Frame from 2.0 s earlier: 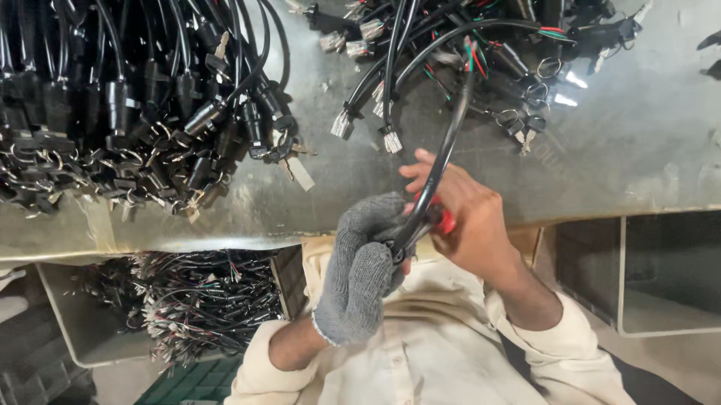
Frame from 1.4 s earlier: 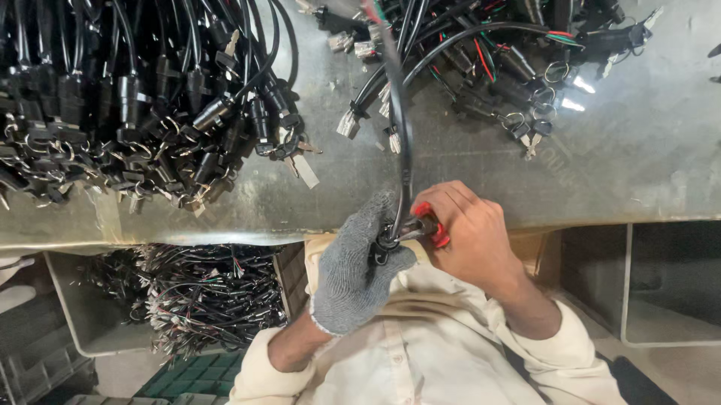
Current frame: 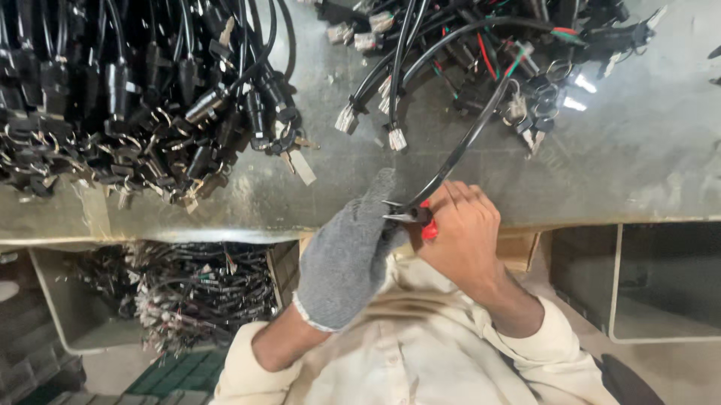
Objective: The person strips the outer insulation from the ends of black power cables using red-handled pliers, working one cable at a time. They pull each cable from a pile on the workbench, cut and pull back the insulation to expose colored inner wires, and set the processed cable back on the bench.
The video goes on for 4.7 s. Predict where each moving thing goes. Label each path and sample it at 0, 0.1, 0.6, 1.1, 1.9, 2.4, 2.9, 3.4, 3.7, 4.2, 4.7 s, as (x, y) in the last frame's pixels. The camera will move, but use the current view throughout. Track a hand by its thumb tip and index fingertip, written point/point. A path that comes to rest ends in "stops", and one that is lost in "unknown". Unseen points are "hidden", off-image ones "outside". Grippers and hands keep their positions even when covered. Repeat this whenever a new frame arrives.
red-handled pliers: (424, 219) (431, 191) (447, 160) stops
black cable with key switch: hidden hidden (409, 47) outside hidden hidden hidden hidden hidden hidden hidden
black cable with key switch: hidden hidden hidden hidden hidden hidden hidden hidden hidden outside (439, 34)
left hand: (391, 240)/(383, 190) (351, 217)/(353, 184) (363, 192)/(327, 135) (381, 203)/(369, 154) outside (445, 84)/(447, 29) (405, 24)/outside (434, 0)/outside outside outside (474, 177)/(537, 171)
right hand: (420, 217)/(429, 204) (425, 203)/(439, 180) (402, 72)/(424, 78) outside/(631, 13) (422, 129)/(460, 105) (416, 131)/(445, 114) (420, 129)/(442, 116) (414, 131)/(441, 118) (419, 129)/(441, 117) (419, 132)/(441, 121) (506, 213)/(533, 169)

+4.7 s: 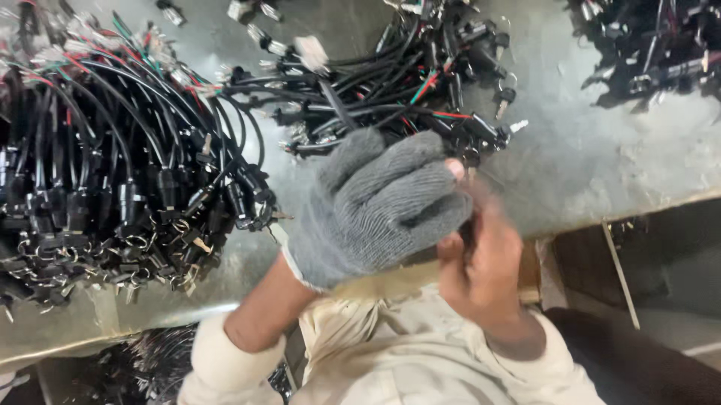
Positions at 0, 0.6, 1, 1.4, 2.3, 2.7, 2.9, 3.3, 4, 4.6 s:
black cable with key switch: (349, 124) (480, 199) (409, 269) (346, 251) (380, 220) (272, 267) (280, 275) (307, 243) (328, 237) (366, 221)
left hand: (409, 218)/(445, 203) (393, 282)/(401, 255) (406, 265)/(415, 243) (360, 274)/(370, 247) (358, 291)/(384, 293) (364, 279)/(351, 256) (367, 281)/(346, 260) (376, 277)/(351, 248) (381, 301)/(380, 263) (383, 283)/(391, 264)
right hand: (450, 241)/(464, 202) (465, 265)/(432, 253) (433, 306)/(407, 287) (384, 275)/(385, 267) (455, 200)/(401, 207) (389, 279)/(380, 247) (389, 265)/(370, 247) (412, 275)/(382, 245) (392, 290)/(398, 290) (407, 279)/(392, 260)

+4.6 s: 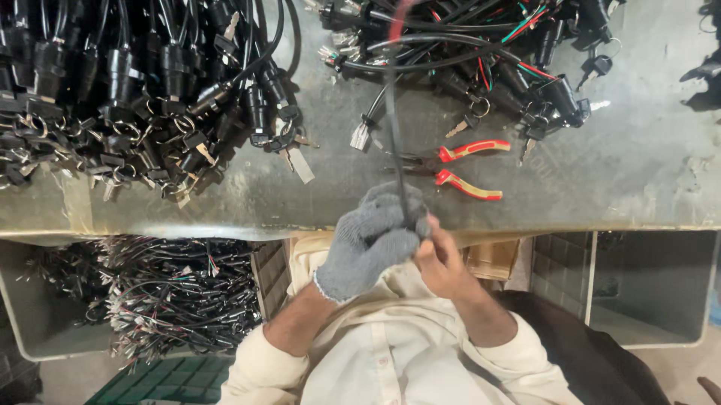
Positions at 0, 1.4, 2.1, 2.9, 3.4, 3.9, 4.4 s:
red-handled pliers: (447, 166) (432, 215) (416, 218) (427, 230) (421, 226) (430, 228) (427, 173)
black cable with key switch: (399, 169) (442, 177) (432, 188) (449, 165) (447, 159) (458, 200) (170, 104)
left hand: (413, 241)/(425, 223) (368, 232)/(376, 193) (381, 267)/(378, 199) (390, 243)/(392, 202) (400, 242)/(388, 188) (406, 265)/(407, 194) (197, 139)/(146, 77)
right hand: (421, 239)/(406, 215) (434, 208)/(414, 174) (396, 215)/(406, 200) (405, 220)/(426, 213) (402, 224)/(415, 209) (394, 227)/(401, 212) (420, 158)/(448, 113)

